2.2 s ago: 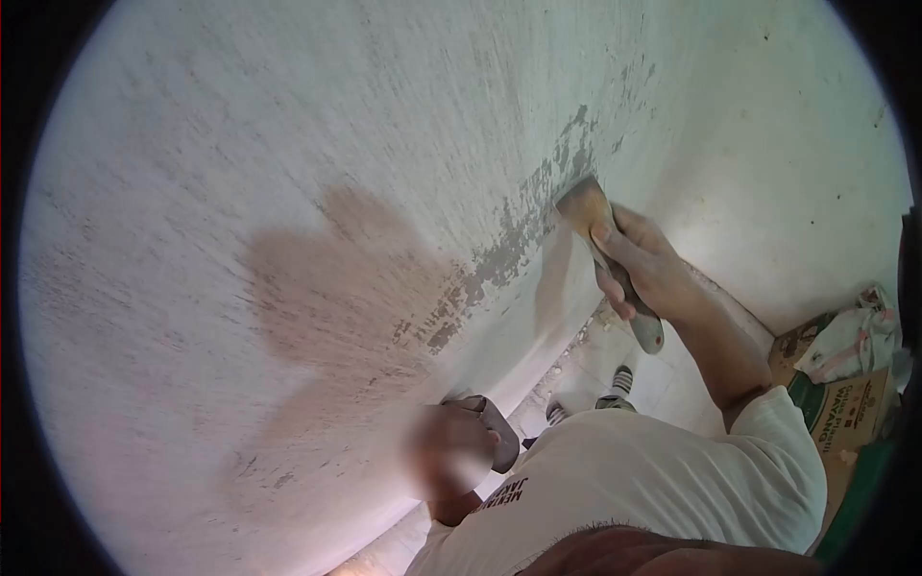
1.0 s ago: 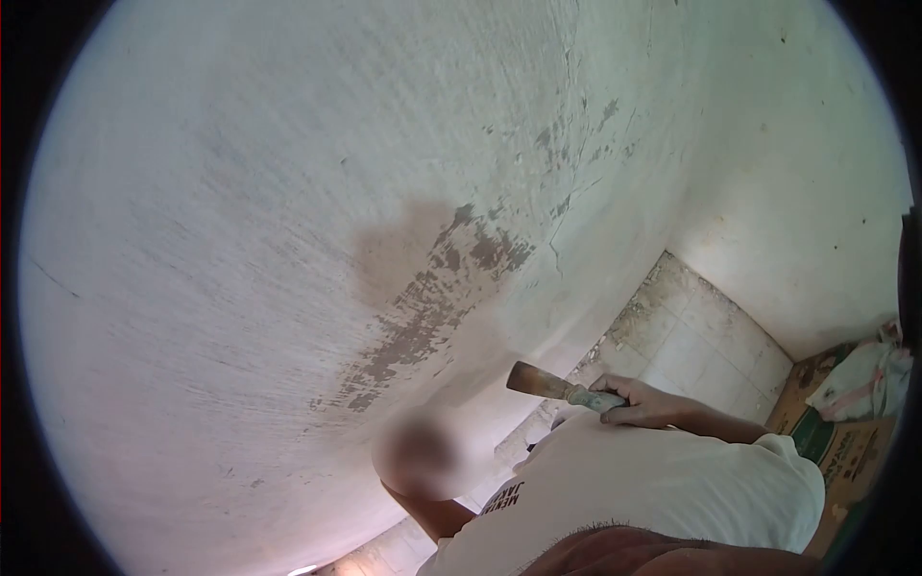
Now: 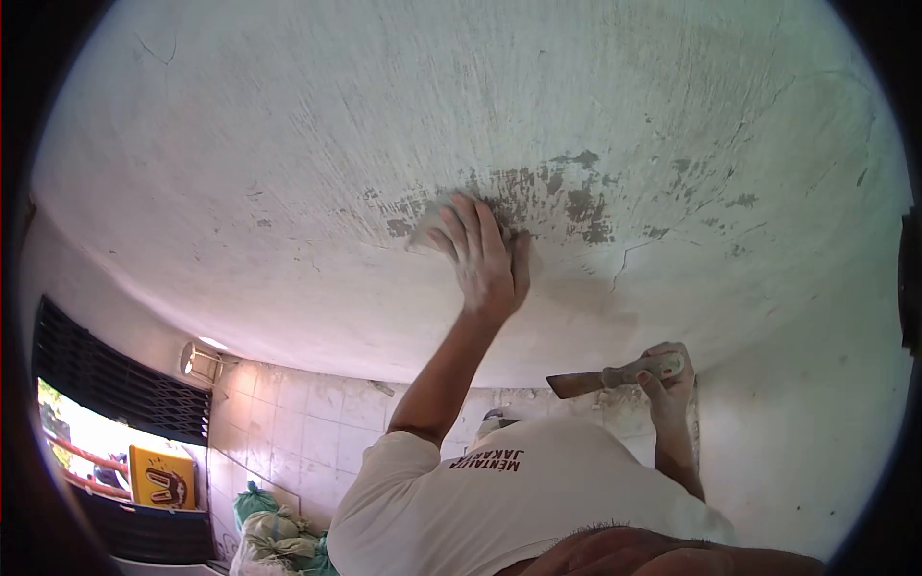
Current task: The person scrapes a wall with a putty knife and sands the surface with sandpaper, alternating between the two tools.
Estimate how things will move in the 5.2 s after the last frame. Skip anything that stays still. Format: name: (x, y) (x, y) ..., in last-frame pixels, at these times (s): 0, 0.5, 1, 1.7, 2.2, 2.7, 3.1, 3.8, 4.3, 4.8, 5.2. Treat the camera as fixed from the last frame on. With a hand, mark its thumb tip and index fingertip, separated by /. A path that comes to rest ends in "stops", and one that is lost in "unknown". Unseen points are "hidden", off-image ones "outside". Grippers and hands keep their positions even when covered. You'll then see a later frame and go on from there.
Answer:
metal putty knife: (611, 377) (670, 355) (541, 302) (516, 255) (536, 285) (532, 291) (551, 280) (535, 284) (528, 256) (655, 359) (661, 390)
folded sandpaper sheet: (447, 223) (413, 267) (394, 264) (390, 264) (388, 263) (388, 263) (389, 262) (390, 261) (392, 261) (393, 240) (552, 286)
left hand: (523, 235)/(481, 199) (473, 270)/(432, 247) (458, 268)/(411, 247) stops
right hand: (640, 371)/(655, 355) (691, 401)/(697, 352) (529, 418)/(554, 361) (519, 297)/(535, 279) (542, 310)/(550, 302) (536, 330)/(544, 315) (539, 291)/(558, 297) (524, 314)/(547, 307) (498, 256)/(515, 269) (622, 347)/(629, 359) (652, 377)/(650, 379)

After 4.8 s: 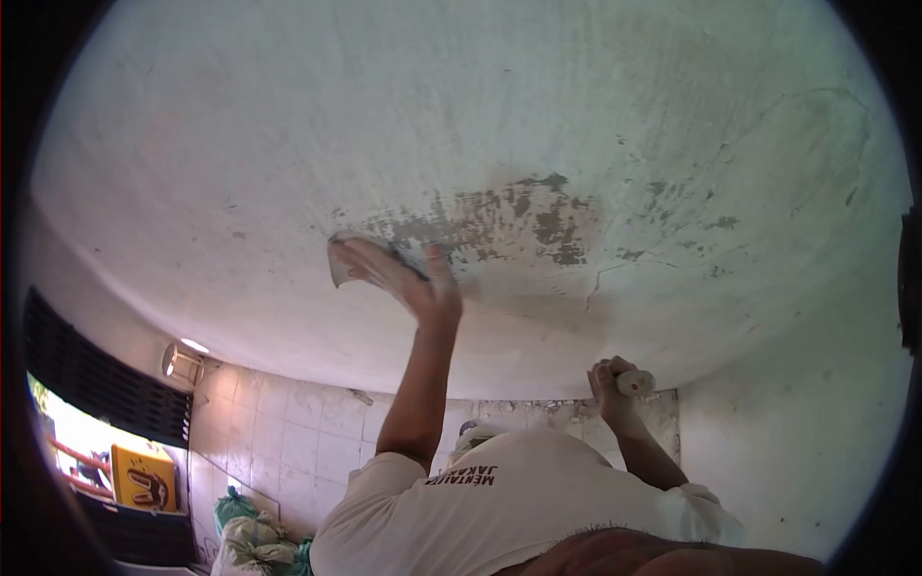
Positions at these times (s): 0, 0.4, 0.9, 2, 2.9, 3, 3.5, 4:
metal putty knife: (628, 380) (635, 411) (676, 383) (642, 368) (650, 367) (648, 378) (637, 387) (697, 337)
folded sandpaper sheet: (360, 259) (525, 305) (501, 332) (507, 337) (505, 339) (505, 339) (505, 341) (516, 346)
left hand: (437, 242)/(348, 240) (570, 328)/(545, 298) (509, 358)/(528, 346) (490, 342)/(503, 330) (488, 345)/(503, 331) (489, 344)/(505, 331) (489, 345)/(501, 339) (493, 345)/(500, 341)
right hand: (595, 368)/(602, 380) (626, 397)/(624, 399) (676, 421)/(689, 406) (647, 356)/(639, 370) (657, 355)/(646, 370) (655, 367)/(643, 381) (642, 376)/(630, 392) (697, 333)/(686, 346)

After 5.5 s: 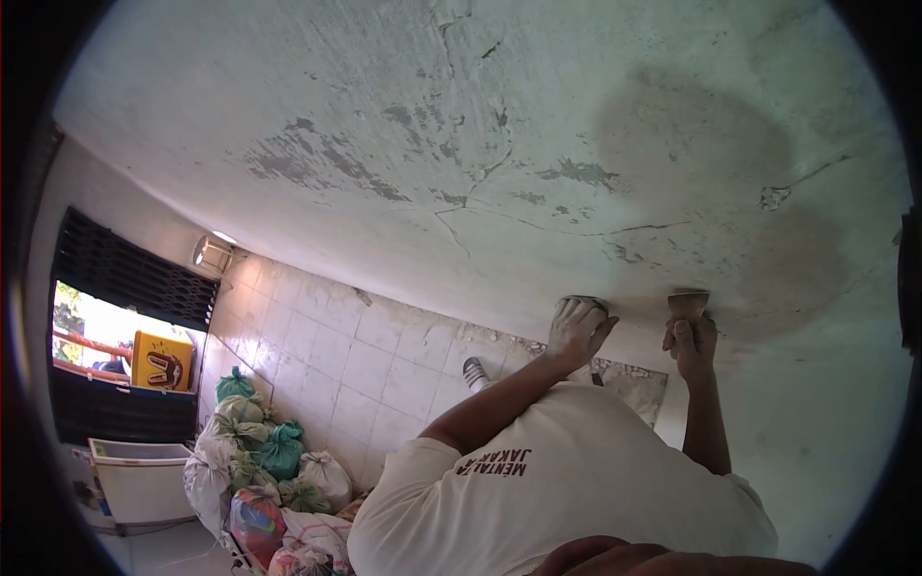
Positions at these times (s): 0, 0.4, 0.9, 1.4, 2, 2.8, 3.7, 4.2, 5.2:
metal putty knife: (689, 317) (687, 320) (634, 344) (531, 319) (435, 289) (437, 304) (414, 305) (469, 334) (597, 397)
folded sandpaper sheet: (585, 305) (452, 254) (554, 369) (515, 374) (457, 350) (465, 353) (452, 334) (478, 376) hidden
left hand: (611, 318)/(602, 322) (474, 248)/(473, 261) (564, 361)/(558, 356) (519, 380)/(522, 371) (454, 330)/(444, 321) (445, 337)/(455, 334) (426, 336)/(440, 325) (468, 362)/(486, 370) (598, 415)/(607, 418)
right hand: (680, 319)/(672, 332) (681, 316)/(670, 330) (629, 342)/(617, 350) (525, 335)/(523, 324) (444, 368)/(465, 339) (477, 351)/(492, 342) (421, 351)/(461, 325) (445, 410)/(504, 337) unknown

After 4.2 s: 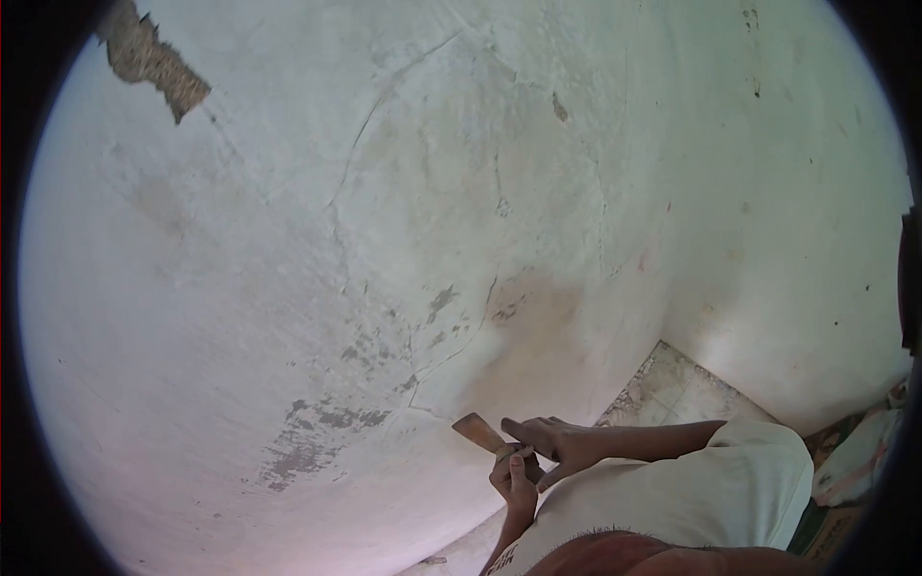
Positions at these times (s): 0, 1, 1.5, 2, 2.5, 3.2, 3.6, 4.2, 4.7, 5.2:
metal putty knife: (498, 445) (596, 380) (586, 405) (595, 398) (589, 407) (566, 424) (530, 448) (491, 475) (476, 485) (468, 484)
folded sandpaper sheet: (530, 452) (669, 86) outside outside outside outside outside outside outside outside
left hand: (517, 456)/(533, 450) (610, 383)/(620, 380) (598, 401)/(607, 403) (610, 393)/(616, 396) (606, 401)/(611, 405) (586, 421)/(592, 424) (545, 445)/(553, 444) (503, 475)/(517, 479) (486, 487)/(500, 487) (478, 486)/(492, 490)
right hand: (540, 488)/(514, 422) (672, 106)/(664, 87) outside outside outside outside outside outside (378, 11)/(339, 8) outside

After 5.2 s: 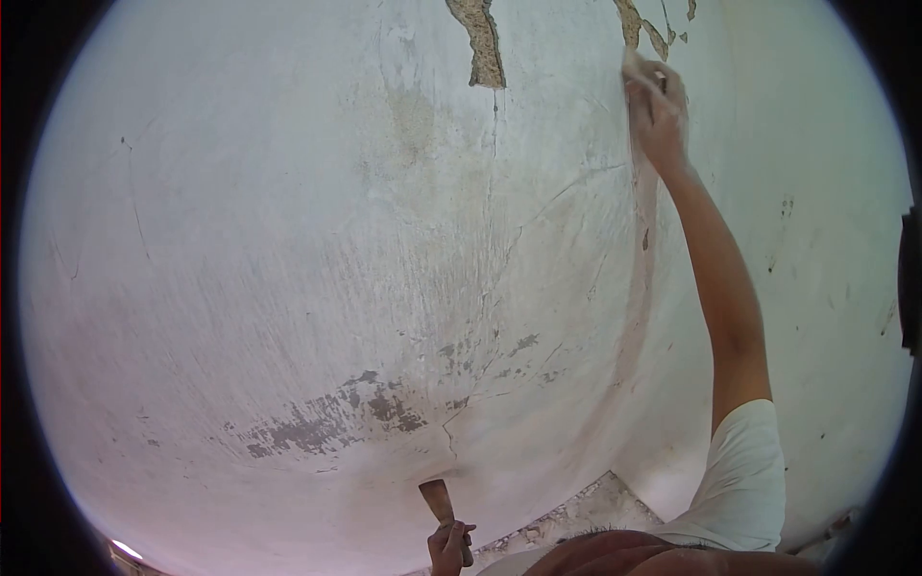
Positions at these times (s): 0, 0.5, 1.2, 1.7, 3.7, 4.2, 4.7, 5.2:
metal putty knife: (448, 521) (448, 524) (420, 540) (413, 551) hidden outside (430, 562) (464, 526)
folded sandpaper sheet: (641, 72) (610, 45) hidden hidden hidden hidden hidden hidden
left hand: (459, 525)/(469, 533) (460, 527)/(472, 534) (433, 542)/(446, 548) (422, 551)/(438, 553) unknown
right hand: (633, 89)/(631, 73) (599, 62)/(596, 48) outside outside unknown

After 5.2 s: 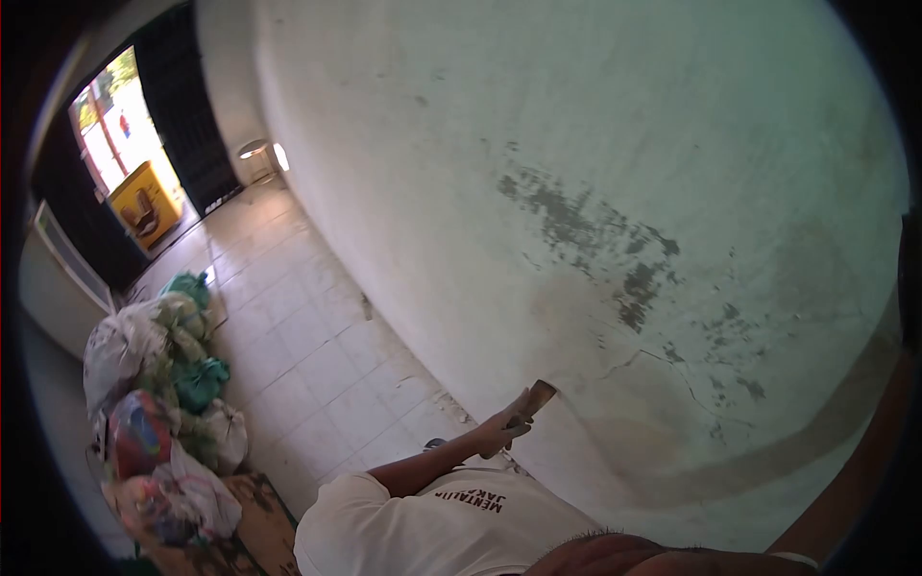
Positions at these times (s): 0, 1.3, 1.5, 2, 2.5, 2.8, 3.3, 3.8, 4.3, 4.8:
metal putty knife: (521, 415) (547, 424) (612, 434) (667, 444) (656, 436) (668, 444) stops
folded sandpaper sheet: hidden (801, 491) (757, 497) (775, 536) (791, 539) hidden (795, 537) (753, 519) (737, 539) (772, 542)
left hand: (528, 427)/(524, 392) (557, 412)/(544, 427) (618, 433)/(600, 438) (679, 439)/(655, 444) (670, 424)/(647, 434) (681, 437)/(662, 441) (680, 434)/(659, 442) (687, 443)/(662, 446) stops

